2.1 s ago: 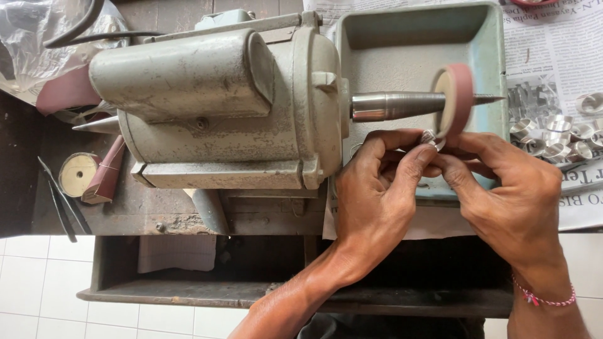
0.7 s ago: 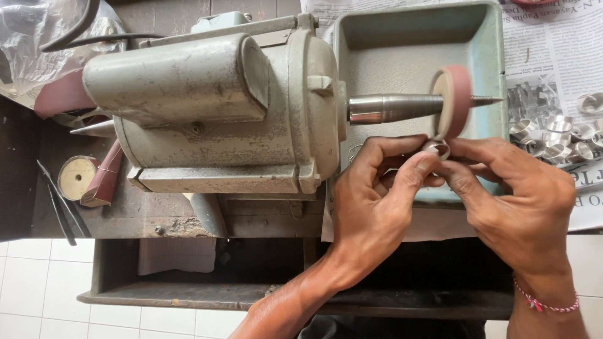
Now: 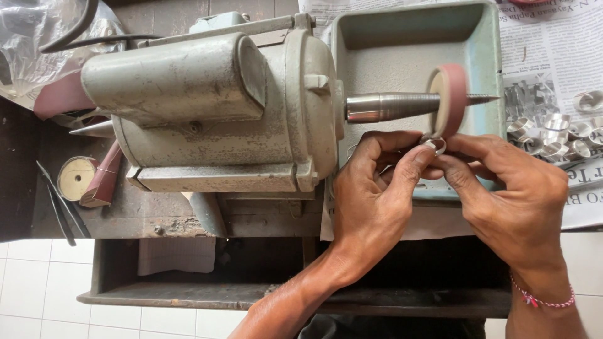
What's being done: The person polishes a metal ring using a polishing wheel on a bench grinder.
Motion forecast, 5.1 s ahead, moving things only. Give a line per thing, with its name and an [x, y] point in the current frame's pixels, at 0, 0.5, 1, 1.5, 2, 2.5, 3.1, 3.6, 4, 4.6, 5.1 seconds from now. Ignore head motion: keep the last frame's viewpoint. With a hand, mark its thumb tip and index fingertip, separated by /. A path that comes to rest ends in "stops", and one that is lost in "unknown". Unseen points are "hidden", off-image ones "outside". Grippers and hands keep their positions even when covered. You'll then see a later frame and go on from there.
silver metal ring: [434, 145] [433, 144] [439, 163] [437, 173] [431, 174] [439, 169] [435, 155] [429, 149] [427, 146] stops
left hand: [430, 149]/[422, 139] [429, 146]/[423, 139] [431, 175]/[431, 148] [441, 189]/[433, 156] [433, 184]/[429, 157] [435, 180]/[430, 156] [427, 164]/[430, 154] [425, 152]/[425, 144] [422, 150]/[422, 141] stops
right hand: [441, 155]/[443, 143] [439, 154]/[441, 140] [447, 168]/[456, 162] [447, 185]/[452, 178] [442, 176]/[447, 174] [448, 167]/[461, 168] [452, 164]/[449, 153] [439, 160]/[447, 149] [443, 154]/[445, 150] [443, 150]/[447, 145] [445, 148]/[447, 142]

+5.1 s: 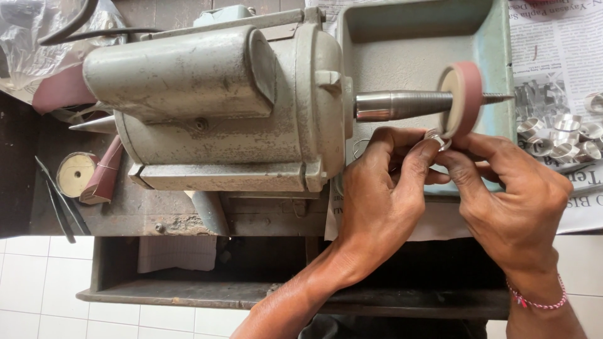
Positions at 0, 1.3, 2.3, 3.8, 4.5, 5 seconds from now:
silver metal ring: [438, 140] [443, 156] [444, 156] [435, 138] [434, 132] [433, 143]
left hand: [434, 144]/[433, 140] [437, 166]/[437, 146] [443, 167]/[439, 162] [438, 148]/[433, 134] [435, 142]/[430, 133] [433, 156]/[430, 137]
right hand: [453, 146]/[455, 139] [460, 158]/[460, 152] [447, 172]/[460, 156] [458, 148]/[450, 145] [458, 145]/[445, 138] [451, 150]/[449, 149]

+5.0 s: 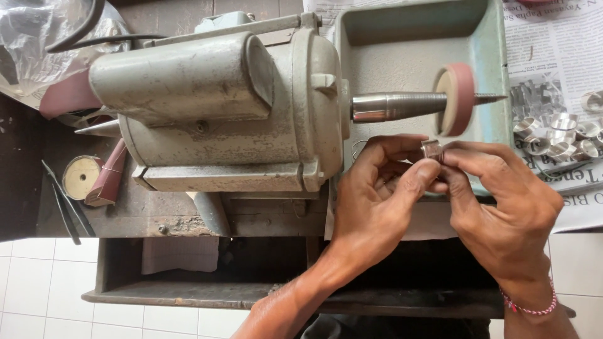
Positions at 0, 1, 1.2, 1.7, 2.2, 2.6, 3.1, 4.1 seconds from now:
silver metal ring: [432, 151] [436, 152] [434, 149] [432, 144] [433, 141] stops
left hand: [431, 165]/[428, 145] [436, 166]/[433, 144] [436, 162]/[430, 138] [434, 157]/[427, 137] [435, 152]/[430, 138] stops

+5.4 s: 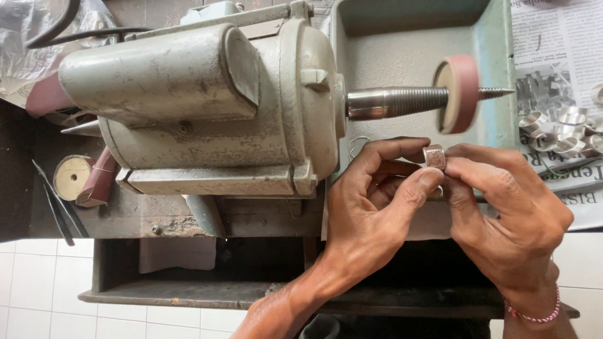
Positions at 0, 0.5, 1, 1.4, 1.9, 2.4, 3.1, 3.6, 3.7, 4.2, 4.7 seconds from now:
silver metal ring: [434, 158] [434, 146] [433, 142] [435, 139] [434, 141] [436, 143] [433, 137] [435, 153] [438, 158] [435, 160] [434, 144]
left hand: [433, 174]/[425, 148] [433, 160]/[427, 137] [437, 156]/[429, 141] [437, 151]/[431, 144] [434, 152]/[430, 143] [437, 156]/[432, 137] [435, 150]/[428, 141] [437, 169]/[428, 146] [440, 179]/[431, 148] [438, 178]/[429, 142] [436, 159]/[434, 134]
right hand: [458, 163]/[449, 165] [452, 153]/[447, 152] [454, 152]/[446, 148] [454, 150]/[443, 146] [454, 157]/[443, 149] [457, 150]/[442, 152] [455, 147]/[442, 144] [459, 161]/[449, 159] [455, 161]/[449, 160] [451, 164]/[444, 164] [458, 153]/[447, 153]

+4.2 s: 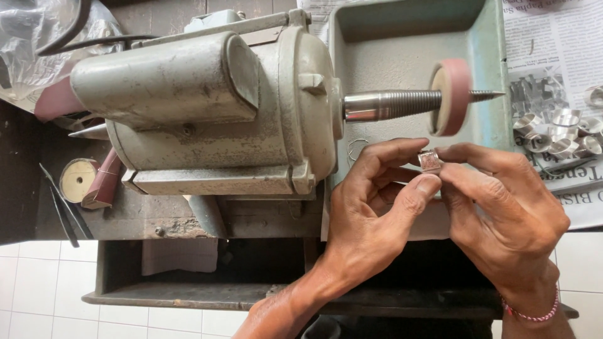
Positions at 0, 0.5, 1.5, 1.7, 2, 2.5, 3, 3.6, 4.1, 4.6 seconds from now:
silver metal ring: [430, 162] [428, 147] [426, 139] [427, 143] [432, 156] [429, 149] [432, 143] [432, 143] [435, 148] [430, 160]
left hand: [432, 180]/[424, 145] [430, 161]/[429, 137] [430, 151]/[426, 139] [431, 156]/[425, 141] [429, 169]/[418, 154] [424, 158]/[420, 141] [428, 151]/[426, 141] [430, 148]/[426, 143] [433, 155]/[430, 146] [433, 176]/[424, 171]
right hand: [446, 167]/[439, 166] [453, 156]/[441, 156] [455, 150]/[439, 144] [455, 154]/[440, 149] [455, 152]/[448, 152] [449, 153]/[444, 154] [452, 152]/[440, 148] [451, 153]/[438, 149] [454, 157]/[445, 147] [449, 158]/[445, 147]

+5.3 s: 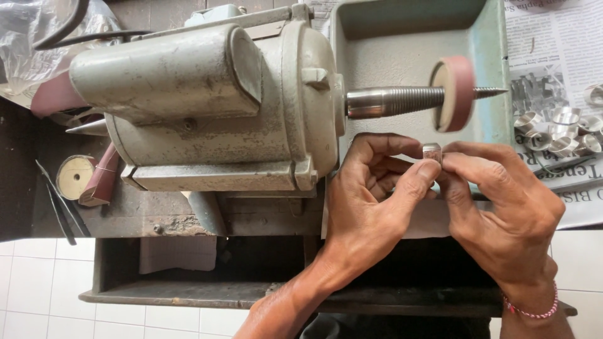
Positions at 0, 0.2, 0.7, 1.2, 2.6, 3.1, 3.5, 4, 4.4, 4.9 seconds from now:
silver metal ring: [432, 153] [431, 153] [429, 139] [427, 136] [426, 141] [428, 137] [430, 134] [432, 146] [433, 158] [431, 149]
left hand: [431, 166]/[416, 150] [431, 166]/[429, 141] [433, 152]/[431, 135] [430, 147]/[430, 132] [428, 155]/[428, 134] [427, 147]/[430, 134] [431, 146]/[432, 136] [434, 163]/[429, 139] [435, 177]/[429, 141] [433, 163]/[428, 135]
right hand: [452, 163]/[444, 161] [452, 163]/[446, 161] [451, 152]/[448, 146] [452, 146]/[444, 145] [442, 149]/[441, 150] [445, 147]/[442, 146] [448, 146]/[440, 144] [452, 154]/[447, 152] [449, 161]/[444, 162] [452, 157]/[446, 156]

